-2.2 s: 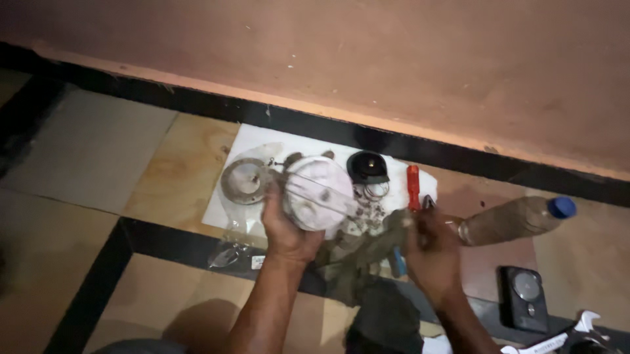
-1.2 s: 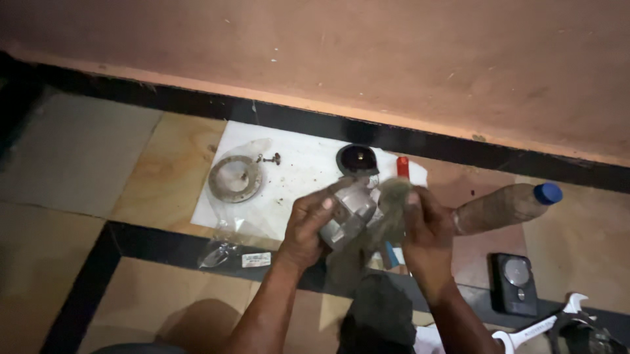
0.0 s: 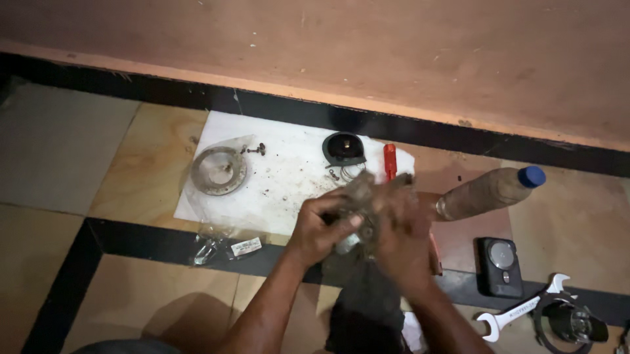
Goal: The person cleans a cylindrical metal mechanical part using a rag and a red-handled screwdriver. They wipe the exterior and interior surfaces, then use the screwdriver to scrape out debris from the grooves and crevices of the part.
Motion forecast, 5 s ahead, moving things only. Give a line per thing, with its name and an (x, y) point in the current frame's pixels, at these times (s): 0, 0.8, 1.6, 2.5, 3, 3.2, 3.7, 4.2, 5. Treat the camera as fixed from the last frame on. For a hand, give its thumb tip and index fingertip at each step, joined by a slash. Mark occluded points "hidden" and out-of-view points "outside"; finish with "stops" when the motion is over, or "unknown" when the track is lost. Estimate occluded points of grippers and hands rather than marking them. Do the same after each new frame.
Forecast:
cylindrical silver metal part: (349, 228) (335, 206) (316, 191) (312, 192) (303, 187) (292, 184) (319, 194) (322, 198) (336, 202)
dirty olive-green rag: (362, 236) (350, 225) (349, 252) (304, 291) stops
red-handled screwdriver: (391, 169) (391, 169) (391, 169) (391, 169) (391, 169) (391, 169) (399, 166) (375, 235) (338, 259)
left hand: (359, 221)/(365, 208) (319, 185)/(342, 176) (274, 179)/(299, 169) (270, 179)/(293, 161) (262, 178)/(284, 160) (248, 176)/(268, 155) (273, 178)/(300, 158) (292, 172)/(325, 158) (320, 173)/(355, 180)
right hand: (375, 212)/(368, 202) (371, 212)/(370, 201) (374, 220)/(372, 208) (370, 238)/(382, 217) (385, 224)/(399, 228) (390, 214)/(399, 214) (417, 192)/(409, 199) (381, 213)/(393, 205) (374, 212)/(373, 214)

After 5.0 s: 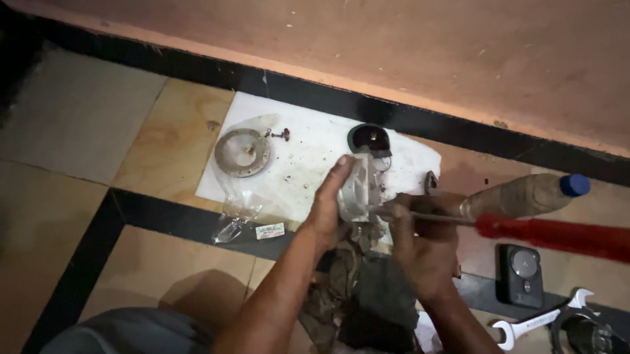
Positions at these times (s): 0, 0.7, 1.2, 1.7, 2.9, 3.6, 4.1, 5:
cylindrical silver metal part: (358, 189) (360, 190) (363, 190) (366, 197) (367, 200) (369, 199) (365, 199) (386, 215)
red-handled screwdriver: (497, 227) (496, 241) (499, 215) (506, 216) (465, 277) (466, 282) (466, 268) (541, 218)
left hand: (346, 157)/(379, 167) (343, 157)/(380, 168) (339, 156)/(370, 165) (350, 169)/(380, 172) (350, 165)/(393, 187) (349, 166)/(396, 194) (344, 166)/(389, 179) (363, 176)/(397, 186)
right hand: (401, 201)/(398, 203) (405, 205)/(408, 200) (405, 201)/(403, 201) (414, 195)/(419, 194) (393, 214)/(394, 203) (393, 218)/(395, 208) (394, 215)/(398, 206) (438, 192)/(442, 194)

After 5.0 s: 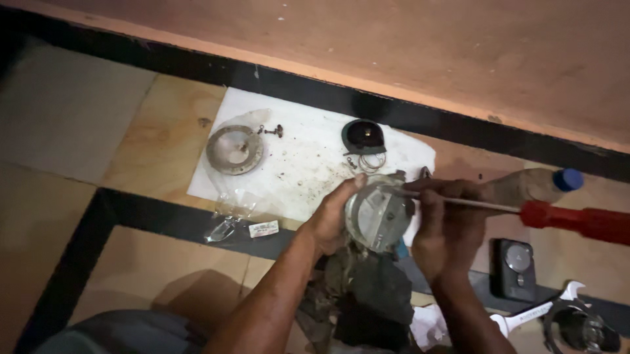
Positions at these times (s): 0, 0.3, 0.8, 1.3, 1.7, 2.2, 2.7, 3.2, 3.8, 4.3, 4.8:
cylindrical silver metal part: (379, 213) (376, 208) (377, 204) (371, 205) (373, 205) (381, 203) (375, 204) (369, 205) (370, 200) (371, 198) (366, 197)
red-handled screwdriver: (532, 213) (539, 217) (498, 245) (511, 213) (516, 216) (535, 195) (526, 209) (518, 202) (529, 199) (503, 211) (481, 226)
left hand: (356, 174)/(389, 183) (357, 174)/(390, 180) (364, 176)/(383, 173) (361, 175)/(381, 172) (368, 175)/(383, 169) (374, 182)/(385, 167) (368, 176)/(384, 166) (371, 181)/(380, 167) (368, 176)/(377, 161) (361, 172)/(363, 158) (337, 162)/(364, 171)
right hand: (430, 189)/(434, 191) (438, 187)/(448, 190) (409, 196)/(426, 189) (414, 199)/(426, 195) (421, 194)/(437, 192) (435, 180)/(451, 178) (426, 185)/(438, 188) (422, 185)/(439, 181) (431, 182)/(448, 177) (404, 186)/(420, 182) (387, 197)/(391, 194)

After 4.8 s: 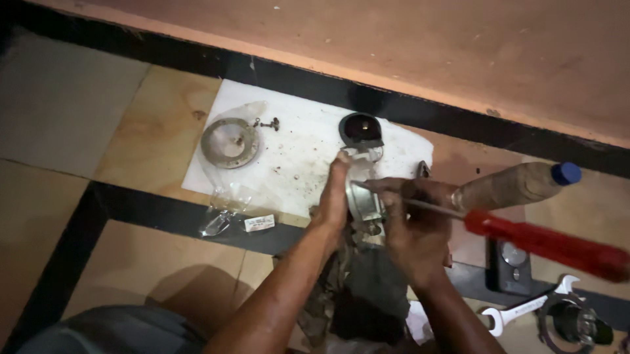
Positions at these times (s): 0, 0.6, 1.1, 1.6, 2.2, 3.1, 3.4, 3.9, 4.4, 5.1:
cylindrical silver metal part: (364, 193) (343, 176) (347, 181) (342, 179) (342, 181) (324, 145) (341, 167) (307, 146) (341, 168) (310, 167)
dirty olive-green rag: (327, 280) (327, 280) (327, 280) (327, 280) (327, 280) (327, 280) (327, 280) (327, 280) (348, 227) (325, 250)
red-handled screwdriver: (480, 222) (478, 216) (477, 218) (485, 203) (464, 214) (469, 153) (434, 154) (399, 167) stops
left hand: (335, 157)/(362, 167) (310, 148)/(357, 162) (318, 149)/(362, 172) (317, 146)/(351, 154) (314, 144)/(345, 154) (344, 161)/(302, 121) (358, 189)/(331, 139) (280, 134)/(297, 125) (330, 153)/(330, 137) (285, 138)/(309, 137)
right hand: (386, 193)/(390, 190) (383, 202)/(393, 193) (380, 202)/(381, 193) (389, 193)/(402, 188) (372, 204)/(380, 202) (422, 184)/(427, 184) (420, 184)/(429, 189) (385, 206)/(400, 191) (387, 208)/(391, 197) (336, 228)/(324, 209)

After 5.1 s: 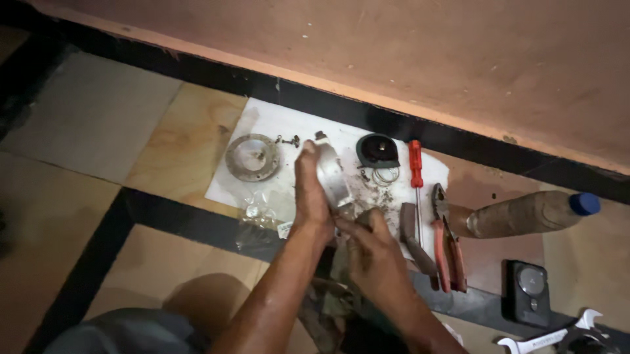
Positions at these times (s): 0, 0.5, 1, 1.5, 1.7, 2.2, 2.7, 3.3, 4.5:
cylindrical silver metal part: (332, 179) (339, 178) (355, 187) (383, 204) (387, 210) (384, 200) (385, 202) stops
dirty olive-green rag: (346, 261) (357, 251) (354, 294) stops
brown and blue sandpaper strip: (411, 238) (411, 238) (413, 228) (412, 211) (411, 204) (406, 216) (416, 212) (415, 205) (412, 205)
left hand: (309, 150)/(331, 150) (319, 156)/(325, 157) (360, 171)/(342, 156) (396, 219)/(385, 177) (391, 234)/(389, 181) (384, 219)/(387, 175) (389, 222)/(387, 178) stops
right hand: (355, 240)/(343, 220) (360, 233)/(349, 208) (414, 248)/(423, 239) (409, 209)/(407, 195) (407, 199)/(409, 198) (388, 213)/(394, 203) (402, 206)/(403, 196) stops

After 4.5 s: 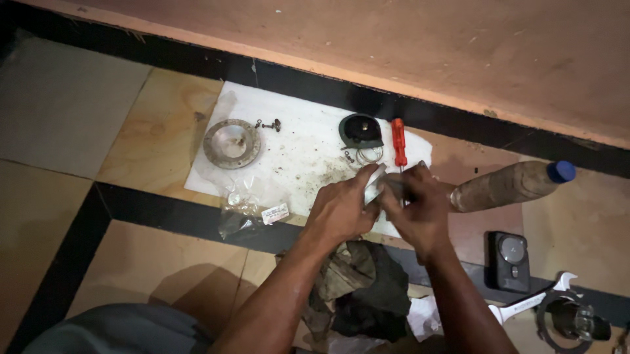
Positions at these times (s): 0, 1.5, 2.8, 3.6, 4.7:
cylindrical silver metal part: (374, 185) (374, 184) (358, 224) (356, 221) (347, 194)
left hand: (373, 207)/(375, 162) (373, 203)/(371, 157) (368, 179)/(366, 186) (353, 156)/(357, 179) (327, 135)/(345, 167)
right hand: (386, 190)/(389, 179) (389, 181)/(391, 177) (377, 201)/(379, 189) (380, 199)/(380, 190) (381, 196)/(381, 189)

